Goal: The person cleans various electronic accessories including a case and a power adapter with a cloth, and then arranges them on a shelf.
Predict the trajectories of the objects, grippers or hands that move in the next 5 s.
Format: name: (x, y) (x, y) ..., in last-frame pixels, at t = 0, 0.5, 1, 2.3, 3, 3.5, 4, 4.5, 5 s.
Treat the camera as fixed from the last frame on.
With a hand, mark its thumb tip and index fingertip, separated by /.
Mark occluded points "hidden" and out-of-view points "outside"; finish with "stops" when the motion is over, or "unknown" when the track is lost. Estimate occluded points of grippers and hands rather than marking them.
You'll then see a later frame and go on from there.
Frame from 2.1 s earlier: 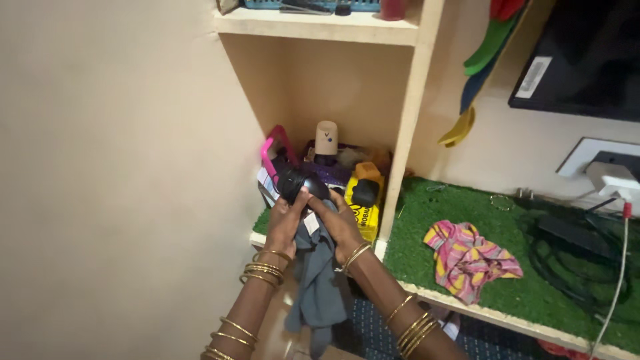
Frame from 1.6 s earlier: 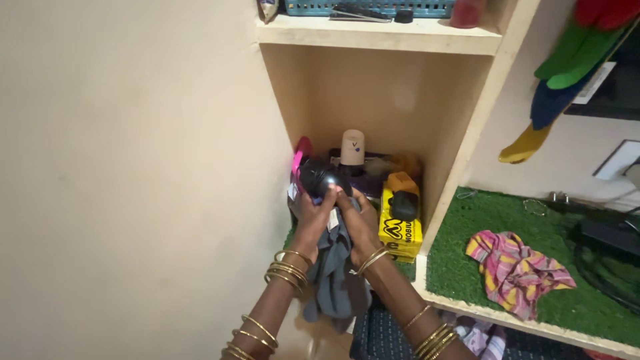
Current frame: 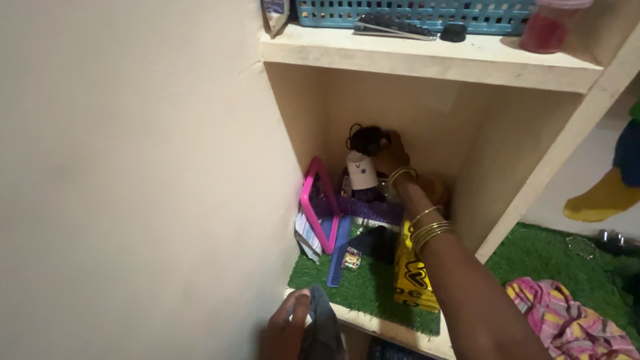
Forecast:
black rounded case: (368, 139) (389, 154) (386, 180) (425, 190) stops
gray cloth: (322, 327) (323, 329) (329, 326) (342, 295) outside (622, 330) outside outside (637, 325)
left hand: (303, 297)/(306, 296) (306, 301)/(309, 298) (313, 296)/(317, 293) (333, 231)/(336, 239) (585, 293)/(573, 272) outside/(619, 209) (635, 228)/(614, 211) (622, 214)/(603, 194) (630, 218)/outside
right hand: (373, 146)/(383, 132) (402, 155)/(397, 149) (406, 173)/(405, 171) (368, 196)/(366, 192) (620, 320)/(591, 262) outside outside outside outside

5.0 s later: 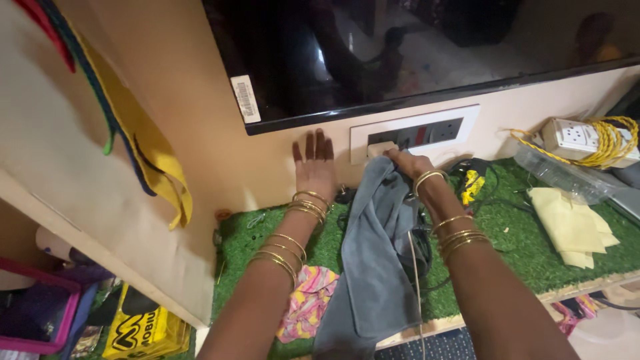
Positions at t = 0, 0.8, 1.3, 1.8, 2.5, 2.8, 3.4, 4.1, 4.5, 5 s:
gray cloth: (378, 255) (361, 302) outside (49, 353) outside outside outside outside outside outside
white power adapter with cable: (381, 151) (325, 221) (86, 333) outside (101, 323) (112, 339) (126, 327) (120, 322) (115, 326) (146, 324)
left hand: (332, 179)/(326, 140) (305, 220)/(326, 211) (29, 346)/(96, 294) outside/(54, 290) (49, 299)/(126, 270) (72, 297)/(134, 305) (91, 287)/(141, 298) (82, 289)/(136, 287) (67, 289)/(131, 287) (126, 288)/(145, 286)
right hand: (387, 153)/(396, 167) (336, 234)/(349, 222) (177, 218)/(170, 237) outside (70, 329)/(97, 288) (96, 316)/(127, 282) (113, 313)/(123, 285) (95, 314)/(89, 277) (98, 292)/(116, 287) (142, 262)/(138, 267)

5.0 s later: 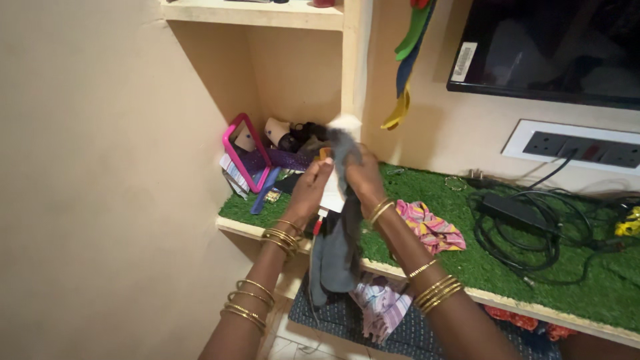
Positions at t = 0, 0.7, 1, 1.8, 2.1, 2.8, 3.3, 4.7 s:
gray cloth: (338, 230) (331, 237) (341, 253) (339, 245) (330, 237) (330, 235) (313, 231) (307, 231)
white power adapter with cable: (332, 193) (322, 195) (318, 195) (305, 170) (300, 161) (307, 170) (279, 146) (258, 131)
left hand: (328, 165)/(331, 173) (307, 163)/(322, 157) (309, 156)/(327, 161) (277, 151)/(311, 146) (270, 146)/(305, 139) (288, 153)/(305, 150) (262, 155)/(287, 148) (239, 120)/(257, 122)
right hand: (348, 151)/(339, 156) (323, 165)/(326, 149) (326, 152)/(328, 151) (302, 152)/(309, 136) (319, 153)/(324, 151) (325, 154)/(326, 158) (297, 176)/(309, 152) (292, 176)/(299, 181)

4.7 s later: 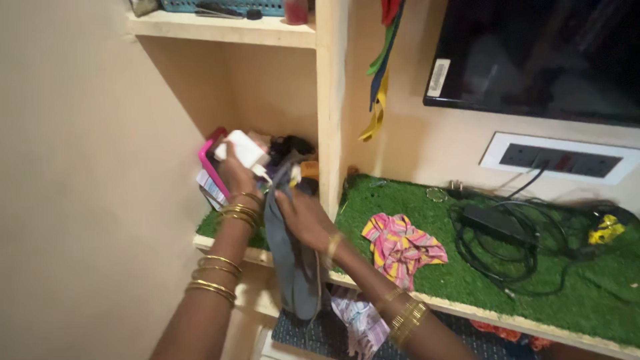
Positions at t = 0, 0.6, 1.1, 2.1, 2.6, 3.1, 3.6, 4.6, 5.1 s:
gray cloth: (293, 250) (293, 242) (344, 264) (323, 309) (364, 216) (330, 240) (331, 230) (344, 246) (335, 246)
white power adapter with cable: (242, 149) (247, 149) (212, 135) (199, 146) (237, 192) (288, 268) (272, 242) (272, 277) (273, 258)
left hand: (223, 139)/(241, 140) (228, 137)/(248, 135) (187, 127)/(209, 122) (173, 143)/(195, 132) (221, 194)/(239, 194) (221, 143)/(248, 138) (263, 169)/(272, 175) (267, 178)/(283, 188) (279, 172)/(284, 175)
right hand: (277, 195)/(284, 200) (293, 182)/(289, 189) (346, 182)/(343, 191) (296, 270)/(290, 268) (295, 101)/(304, 103) (266, 150)/(273, 143) (267, 128)/(276, 124) (299, 154)/(312, 160) (272, 179)/(268, 151)

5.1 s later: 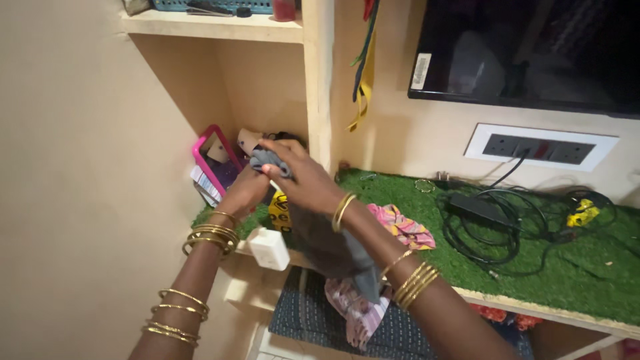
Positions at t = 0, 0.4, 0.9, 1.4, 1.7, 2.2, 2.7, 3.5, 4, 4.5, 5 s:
gray cloth: (328, 235) (311, 237) (371, 252) (354, 236) (349, 225) (336, 222) (349, 222) (340, 223) (343, 214) stops
white power adapter with cable: (268, 249) (243, 253) (225, 246) (302, 263) (277, 277) (232, 261) (239, 263) (296, 273) (215, 262) (281, 276) (215, 243)
left hand: (272, 166)/(277, 170) (279, 176)/(274, 186) (251, 174)/(261, 183) (277, 144)/(298, 171) (286, 147)/(294, 165) (238, 119)/(261, 128) (185, 130)/(191, 146) (216, 137)/(232, 152) (211, 116)/(234, 120) (218, 129)/(233, 146) (187, 110)/(198, 108)
right hand: (265, 171)/(261, 144) (288, 186)/(281, 169) (349, 189)/(350, 196) (311, 170)/(320, 178) (314, 159)/(324, 164) (278, 152)/(288, 151) (325, 159)/(329, 161) (316, 155)/(319, 157) (308, 142)/(315, 139) (318, 149)/(321, 145) (306, 145)/(310, 140)

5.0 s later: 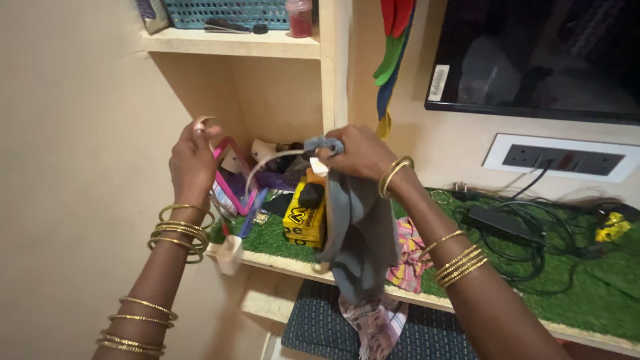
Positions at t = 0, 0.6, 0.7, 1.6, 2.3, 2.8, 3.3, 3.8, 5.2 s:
gray cloth: (358, 225) (340, 232) (337, 232) (343, 237) (308, 237) (311, 250) (319, 254) (323, 248) (338, 242)
white power adapter with cable: (230, 255) (305, 293) (296, 284) (265, 276) (250, 282) (270, 277) (260, 278) (266, 278) (268, 279)
left hand: (202, 124)/(212, 121) (265, 144)/(275, 130) (267, 145)/(274, 126) (243, 125)/(249, 126) (246, 133)/(250, 132) (247, 131)/(255, 134) (245, 135)/(250, 137) (241, 136)/(249, 139) (223, 135)/(239, 136)
right hand: (320, 155)/(323, 150) (307, 177)/(312, 178) (314, 170)/(315, 174) (333, 139)/(327, 133) (297, 150)/(286, 140) (271, 176)/(271, 167) (287, 168)/(284, 174) (295, 156)/(294, 162) (373, 149)/(362, 151)

